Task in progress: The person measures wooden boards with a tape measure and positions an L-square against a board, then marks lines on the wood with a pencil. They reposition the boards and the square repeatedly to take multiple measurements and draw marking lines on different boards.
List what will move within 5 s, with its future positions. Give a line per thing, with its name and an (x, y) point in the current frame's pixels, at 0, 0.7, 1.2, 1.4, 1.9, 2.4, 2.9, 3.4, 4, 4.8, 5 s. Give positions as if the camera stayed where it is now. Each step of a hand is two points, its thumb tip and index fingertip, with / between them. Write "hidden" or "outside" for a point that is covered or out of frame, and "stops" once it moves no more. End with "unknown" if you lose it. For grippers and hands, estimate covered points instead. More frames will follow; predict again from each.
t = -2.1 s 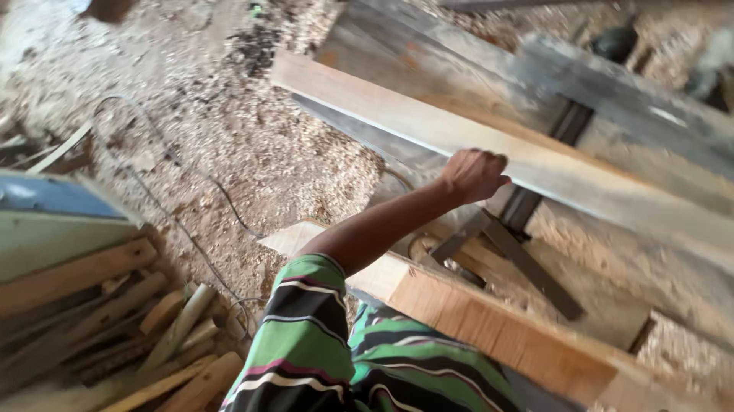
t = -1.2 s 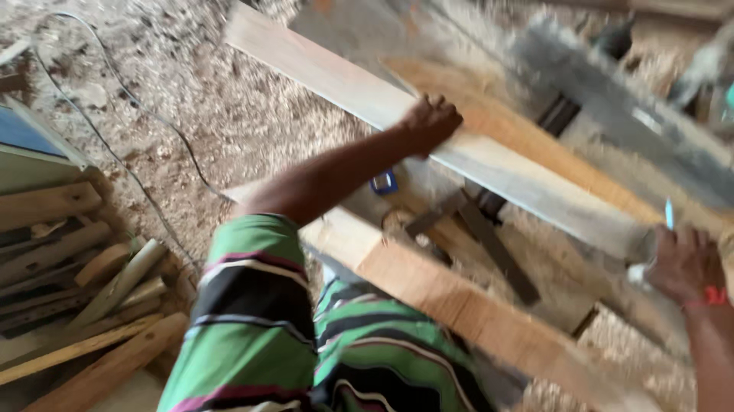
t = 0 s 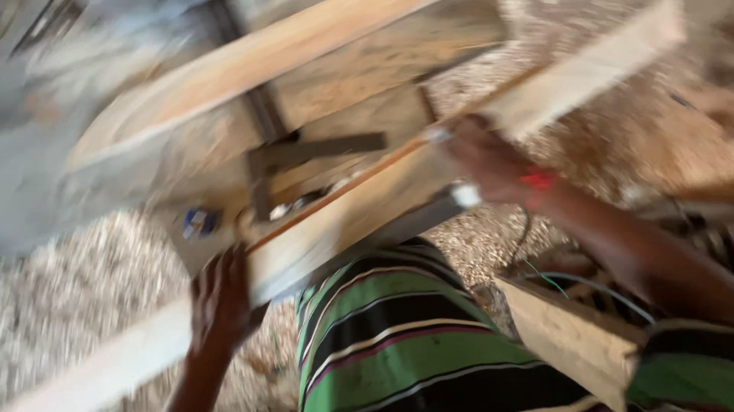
long wooden board: (367, 206) (360, 194) (367, 190) (371, 185) (368, 165) (375, 169) (363, 197) (363, 206) stops
metal L-square: (298, 150) (298, 150) (298, 150) (298, 150) (298, 150) (298, 150) (298, 150) (308, 142) (179, 58) (76, 346) (96, 331)
light blue pencil: hidden (364, 148) (383, 143) (404, 138) (444, 108) (440, 111) (465, 103) (521, 168) (531, 118) (96, 305) (133, 300)
left hand: (261, 301)/(239, 249) (254, 294)/(232, 235) (268, 292)/(242, 234) (285, 284)/(259, 234) (309, 249)/(282, 200) (291, 244)/(276, 214) (298, 254)/(248, 208) (274, 160)/(265, 151) (168, 124)/(138, 129) (129, 398)/(132, 382) (129, 398)/(144, 381)
right hand: (474, 164)/(436, 134) (403, 199)/(374, 160) (419, 192)/(386, 156) (437, 182)/(403, 145) (454, 149)/(422, 111) (458, 149)/(422, 112) (476, 153)/(437, 124) (519, 197)/(489, 166) (502, 124)/(481, 143) (110, 326)/(75, 320) (145, 319)/(122, 315)

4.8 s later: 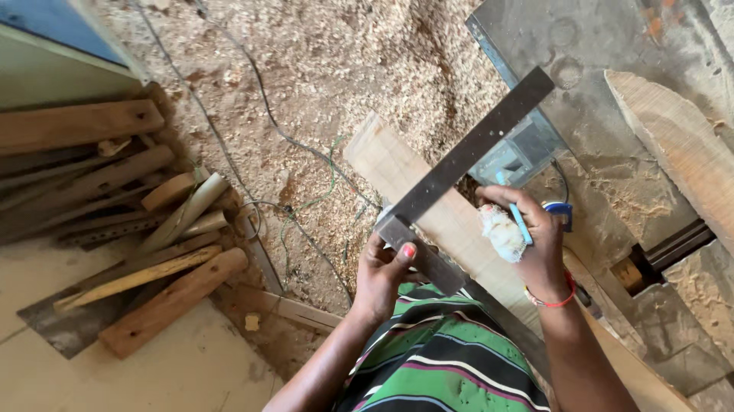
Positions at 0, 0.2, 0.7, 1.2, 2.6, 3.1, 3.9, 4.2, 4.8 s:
metal L-square: (442, 180) (443, 177) (440, 190) (445, 182) (460, 122) (465, 118) (433, 157) (501, 225) (652, 225)
light blue pencil: (515, 213) (505, 225) (497, 244) (500, 245) (420, 148) (442, 142) (461, 204) (628, 200) (668, 290)
left hand: (410, 246)/(406, 228) (404, 240)/(403, 231) (393, 238)/(390, 243) (392, 229)/(392, 237) (416, 188)/(409, 202) (419, 186)/(412, 199) (413, 199)/(404, 211) (474, 235)/(463, 236) (526, 212)/(533, 206)
right hand: (485, 220)/(488, 190) (483, 234)/(479, 211) (475, 255)/(474, 230) (478, 254)/(479, 227) (400, 168)/(401, 161) (414, 149)/(418, 142) (426, 205)/(425, 176) (579, 229)/(613, 183) (654, 283)/(663, 272)

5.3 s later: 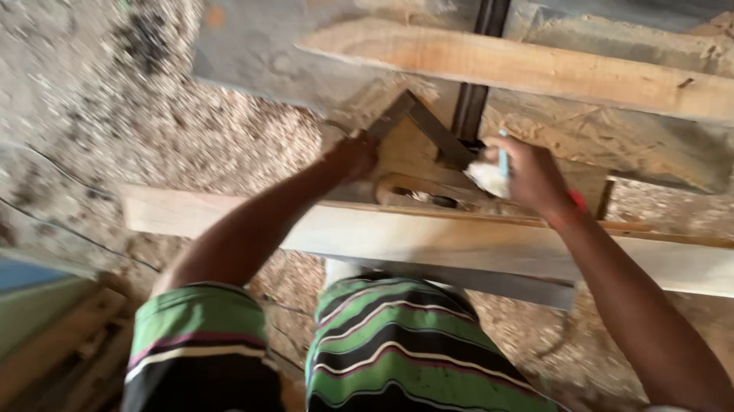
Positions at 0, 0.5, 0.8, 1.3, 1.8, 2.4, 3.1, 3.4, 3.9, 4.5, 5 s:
blue and white tape measure: (360, 197) (339, 250) (291, 270) (157, 192) (148, 193) (149, 191) (154, 186) (146, 193) (114, 202) (114, 203) (105, 210)
light blue pencil: (503, 160) (382, 257) (373, 252) (397, 206) (412, 204) (403, 206) (394, 206) (407, 212) (395, 247) (391, 246) (431, 269)
left hand: (369, 166)/(371, 153) (354, 273)/(351, 195) (305, 296)/(290, 257) (169, 185)/(169, 187) (164, 182)/(164, 186) (169, 188)/(158, 186) (169, 182)/(163, 184) (159, 194)/(154, 189) (142, 199)/(132, 201) (143, 202)/(132, 201) (138, 198)/(131, 201)
right hand: (483, 172)/(486, 141) (356, 278)/(362, 244) (356, 266)/(356, 251) (375, 211)/(380, 209) (388, 208)/(392, 206) (380, 214)/(387, 210) (372, 212)/(380, 210) (407, 209)/(405, 191) (359, 249)/(363, 235) (355, 243)/(358, 235) (390, 256)/(398, 247)

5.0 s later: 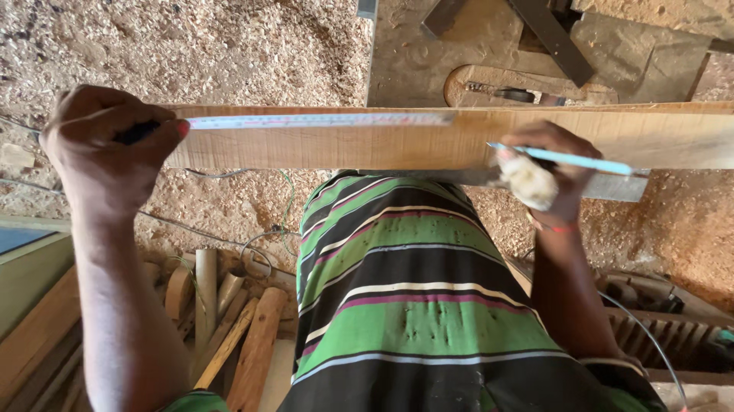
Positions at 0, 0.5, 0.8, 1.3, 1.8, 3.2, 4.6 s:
blue and white tape measure: (138, 132) (392, 122) (383, 125) (390, 122) (370, 125) (469, 144) (574, 134)
light blue pencil: (562, 158) (656, 216) (645, 211) (642, 204) (693, 154) (678, 233) outside
left hand: (170, 112)/(162, 118) (410, 119)/(406, 115) (395, 117)/(394, 119) (404, 118)/(402, 119) (384, 122)/(384, 125) (491, 139)/(485, 136) (591, 132)/(587, 129)
right hand: (504, 150)/(511, 139) (607, 209)/(600, 193) (607, 210)/(598, 193) (591, 197)/(593, 186) (651, 154)/(635, 141) (631, 237)/(635, 223) (723, 207)/(690, 195)

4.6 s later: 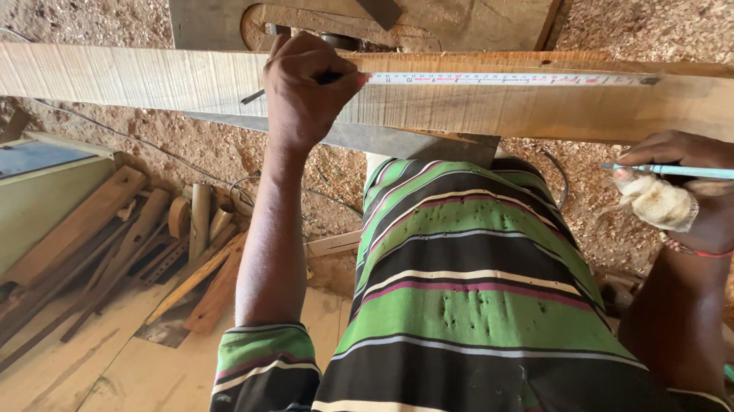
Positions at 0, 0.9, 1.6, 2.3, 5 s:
blue and white tape measure: (329, 78) (340, 78) (334, 83) (646, 79) (662, 103)
light blue pencil: (677, 171) (718, 135) (677, 171) (613, 240) hidden
left hand: (362, 77)/(344, 73) (345, 84)/(336, 81) (327, 88)/(320, 83) (568, 73)/(566, 64) (529, 66)/(529, 56)
right hand: (634, 197)/(604, 177) (646, 122)/(662, 110) (608, 175)/(623, 149) (554, 246)/(571, 216) unknown

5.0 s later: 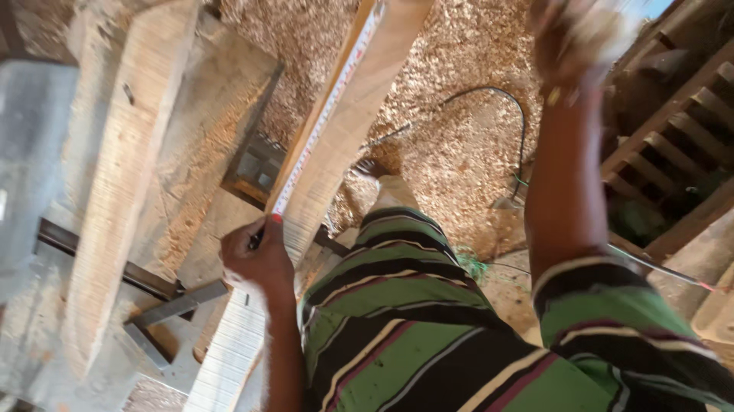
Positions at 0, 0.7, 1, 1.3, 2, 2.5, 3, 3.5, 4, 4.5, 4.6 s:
metal L-square: (163, 310) (163, 310) (163, 310) (163, 310) (137, 326) outside (215, 390) (225, 373) (228, 370) stops
blue and white tape measure: (256, 238) (194, 305) (134, 351) (114, 350) (173, 353) stops
light blue pencil: hidden (486, 163) (496, 186) (478, 231) (487, 275) (452, 312) (294, 354) (264, 335) (259, 338) (248, 335) (260, 345)
left hand: (274, 219)/(264, 221) (188, 271)/(179, 269) (149, 308)/(141, 309) (144, 318)/(138, 314) (191, 294)/(171, 300) (155, 344)/(138, 329) (230, 329)/(208, 332) (240, 330)/(209, 325) stops

